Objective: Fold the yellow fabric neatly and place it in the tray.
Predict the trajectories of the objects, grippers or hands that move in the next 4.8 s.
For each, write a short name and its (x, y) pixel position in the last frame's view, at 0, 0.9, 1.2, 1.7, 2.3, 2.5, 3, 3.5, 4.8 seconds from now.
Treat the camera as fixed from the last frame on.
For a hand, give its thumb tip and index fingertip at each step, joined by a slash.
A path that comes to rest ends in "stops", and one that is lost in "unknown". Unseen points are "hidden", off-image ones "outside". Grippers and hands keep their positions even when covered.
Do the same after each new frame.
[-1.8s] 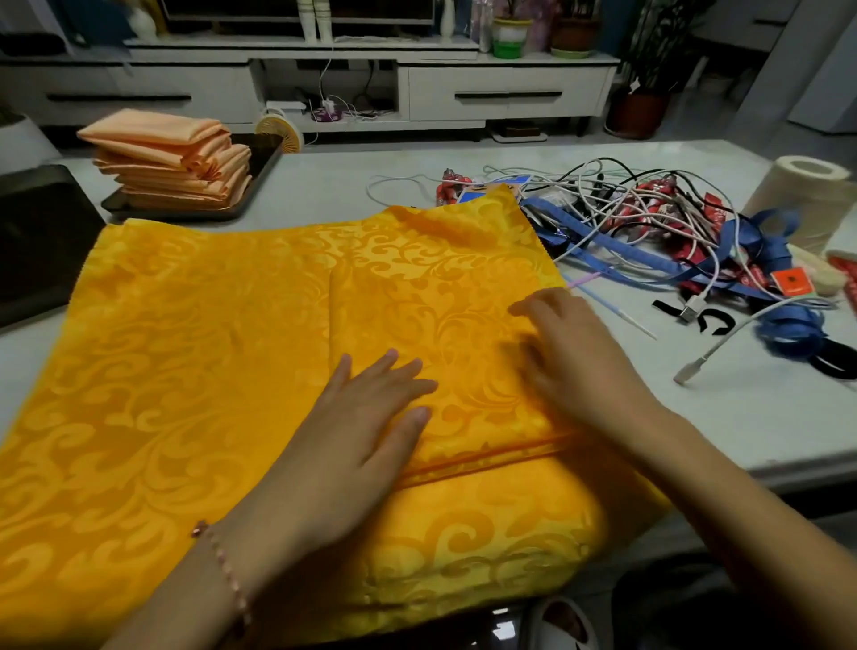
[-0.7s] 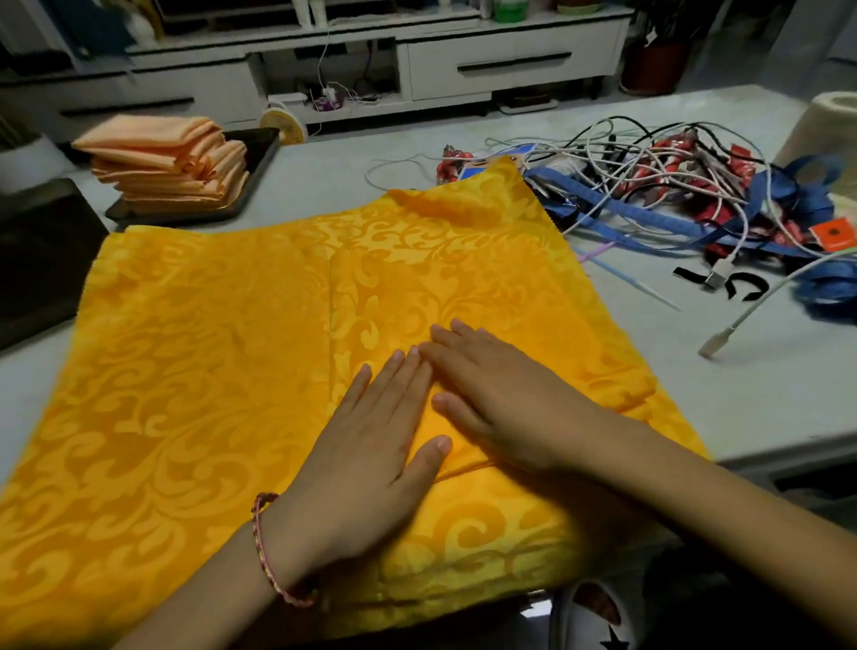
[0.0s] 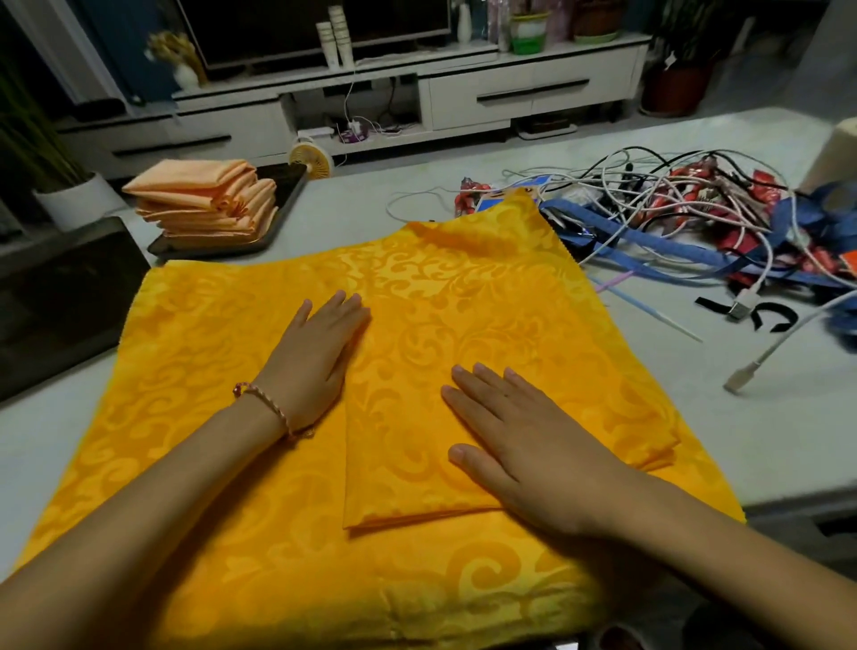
yellow patterned cloth napkin: (482, 382) (342, 405) (330, 382) (304, 394) (274, 389) (303, 380) (292, 385) (254, 386) (96, 448)
left hand: (349, 344)/(369, 305) (311, 419)/(328, 433) (309, 369)/(303, 390) (308, 379)/(277, 360) (329, 411)/(341, 339) (335, 404)/(340, 343) (335, 399)/(301, 336) (323, 365)/(328, 352) (236, 361)/(253, 404)
right hand: (455, 450)/(431, 374) (523, 433)/(543, 425) (491, 326)/(501, 302) (484, 325)/(502, 289) (456, 324)/(457, 296) (331, 403)/(330, 358) (427, 359)/(438, 306) (385, 353)/(348, 294) (343, 331)/(372, 366)

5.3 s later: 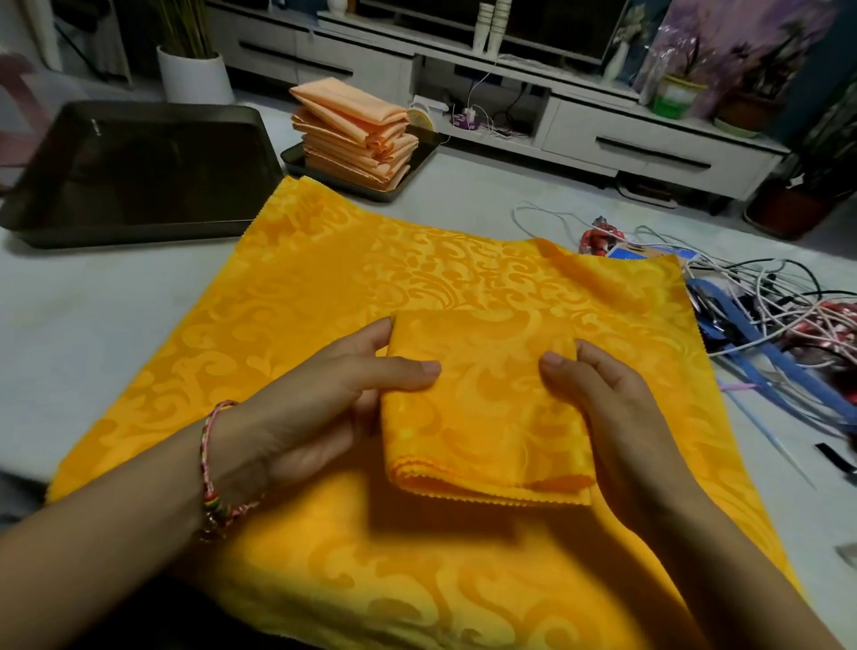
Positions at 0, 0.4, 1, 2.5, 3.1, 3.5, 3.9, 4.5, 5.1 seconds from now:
yellow patterned cloth napkin: (485, 405) (470, 408) (433, 371) (362, 94) stops
yellow patterned cloth napkin: (375, 389) (375, 389) (375, 389) (375, 389) (375, 389) (444, 386) (437, 424) (448, 441) (435, 438)
left hand: (445, 382)/(459, 325) (459, 415)/(441, 331) (388, 274)/(365, 333) (270, 209)/(274, 186) (303, 511)/(448, 418) (441, 491)/(467, 400) (441, 402)/(455, 345) (434, 583)/(461, 447) (409, 397)/(372, 427)
right hand: (531, 361)/(526, 378) (504, 405)/(502, 379) (492, 344)/(478, 352) (391, 105)/(399, 109) (494, 348)/(476, 342) (516, 460)/(496, 443) outside/(459, 462) (506, 463)/(502, 485) (507, 483)/(501, 477)

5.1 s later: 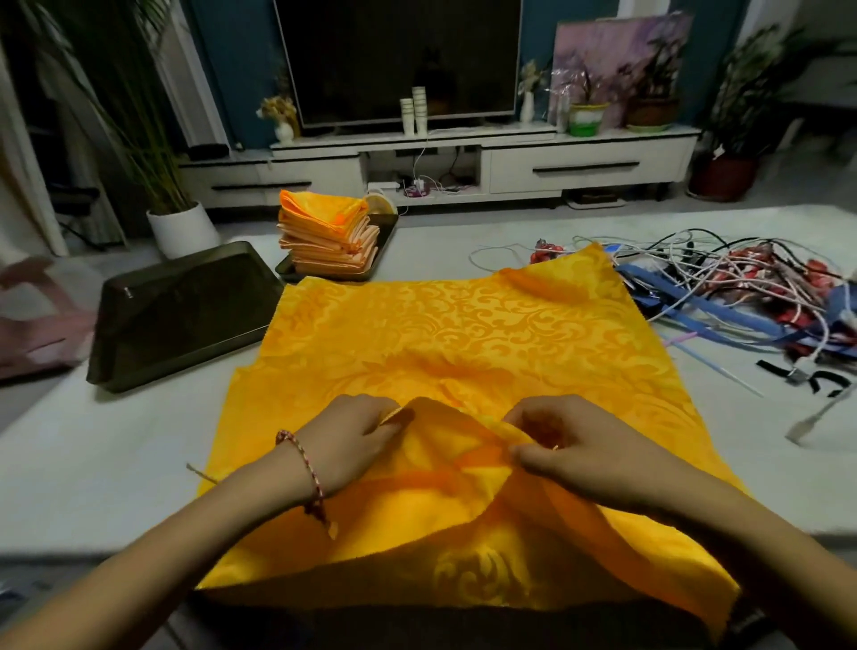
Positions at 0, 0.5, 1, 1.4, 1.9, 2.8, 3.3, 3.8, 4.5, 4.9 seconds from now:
yellow patterned cloth napkin: (449, 442) (457, 459) (459, 471) (465, 399) (452, 381) (477, 363) (473, 356) (476, 400) (476, 411) (473, 416)
right hand: (497, 445)/(494, 444) (584, 433)/(617, 434) (584, 414)/(612, 410) (571, 315)/(580, 318) (556, 283)/(556, 289) (421, 400)/(413, 371) (424, 412)/(410, 374) (437, 466)/(409, 440) (401, 395)/(397, 360) (459, 328)/(455, 306)

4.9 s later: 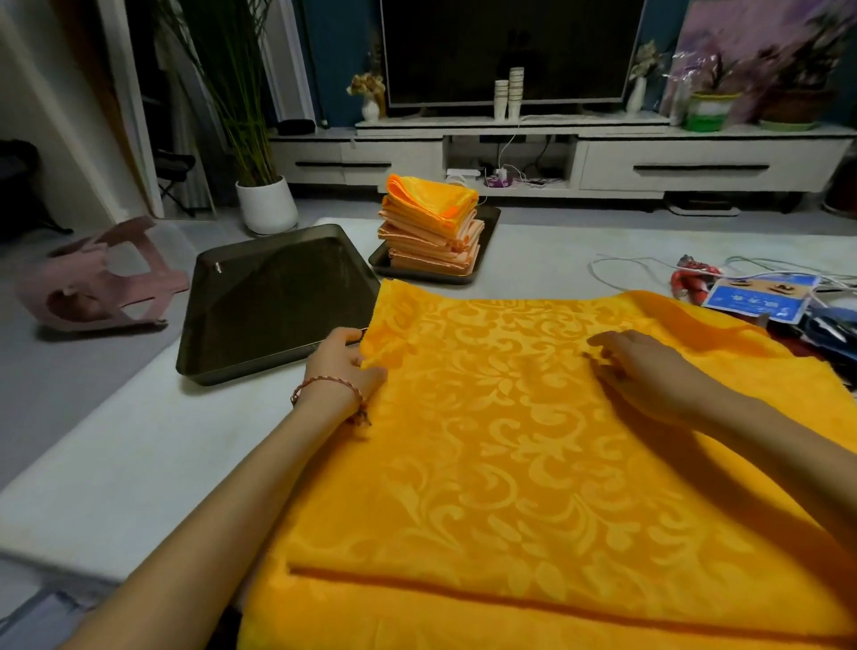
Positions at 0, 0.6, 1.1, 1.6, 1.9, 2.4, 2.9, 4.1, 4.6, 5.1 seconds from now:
yellow patterned cloth napkin: (576, 462) (572, 458) (573, 470) (573, 469) (574, 464) (587, 461) (630, 487) (653, 484) (639, 469) (694, 487)
left hand: (383, 363)/(359, 326) (391, 352)/(374, 364) (386, 368)/(367, 388) (382, 388)/(352, 404) (382, 374)/(354, 395) (420, 350)/(404, 345) unknown
right hand: (594, 366)/(586, 336) (589, 353)/(586, 355) (606, 369)/(609, 371) (601, 378)/(609, 385) (588, 362)/(602, 365) (524, 392)/(519, 360) (520, 570)/(491, 455) (710, 589)/(665, 498) (695, 605)/(651, 571) (761, 497)/(713, 487)

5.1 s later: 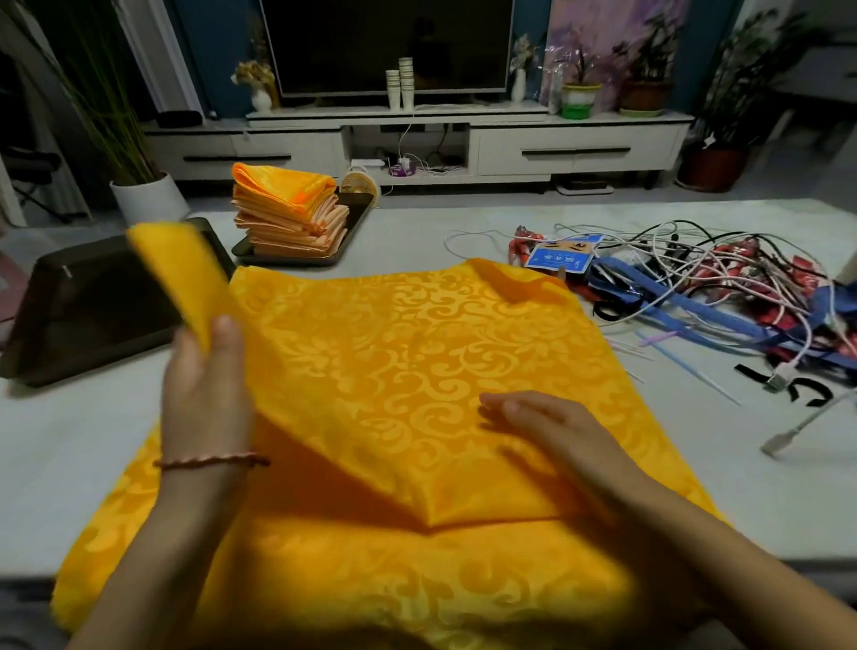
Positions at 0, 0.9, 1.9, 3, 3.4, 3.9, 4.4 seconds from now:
yellow patterned cloth napkin: (435, 395) (517, 406) (496, 407) (513, 416) (514, 411) (511, 400) (484, 431)
left hand: (228, 296)/(244, 287) (436, 584)/(478, 461) (474, 545)/(478, 468) (443, 441)/(424, 370) (391, 352)/(401, 320) (408, 435)/(429, 430) (368, 418)/(391, 426)
right hand: (499, 399)/(475, 399) (602, 396)/(595, 365) (502, 470)/(480, 406) (468, 472)/(441, 410) (465, 465)/(440, 401) (441, 501)/(447, 451) (586, 459)/(582, 450)

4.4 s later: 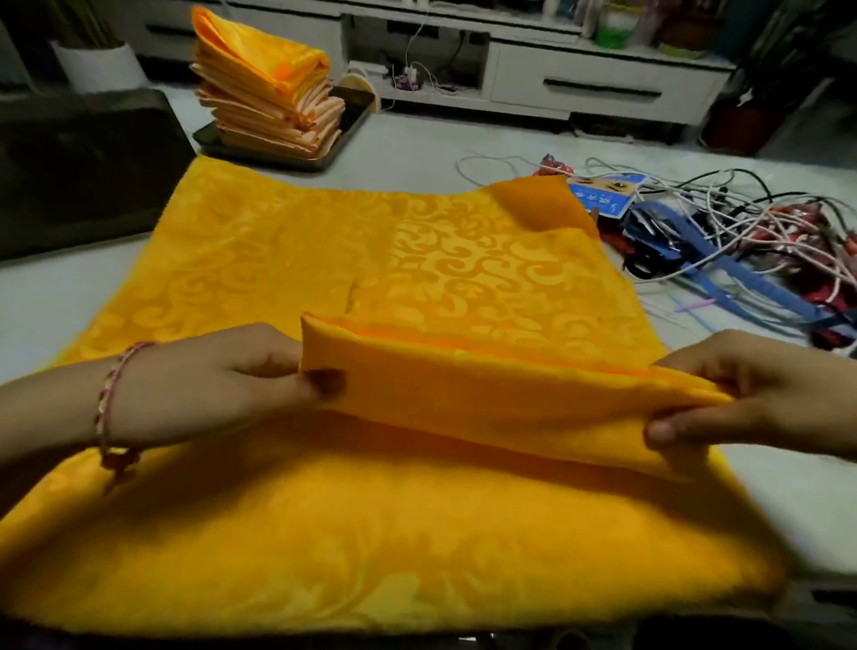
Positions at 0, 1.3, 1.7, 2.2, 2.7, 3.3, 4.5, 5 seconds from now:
yellow patterned cloth napkin: (502, 395) (482, 350) (487, 361) (469, 357) (451, 327) (406, 358) (423, 340) (423, 353)
left hand: (354, 363)/(382, 375) (382, 320)/(391, 314) (390, 327)/(392, 273) (388, 321)/(337, 240) (382, 255)/(361, 197) (345, 270)/(404, 283) (356, 274)/(371, 275) (372, 317)/(383, 302)
right hand: (645, 452)/(621, 431) (542, 297)/(543, 263) (416, 368)/(411, 300) (504, 347)/(510, 293) (448, 292)/(467, 286) (446, 279)/(426, 268) (433, 268)/(448, 287) (449, 323)/(430, 319)

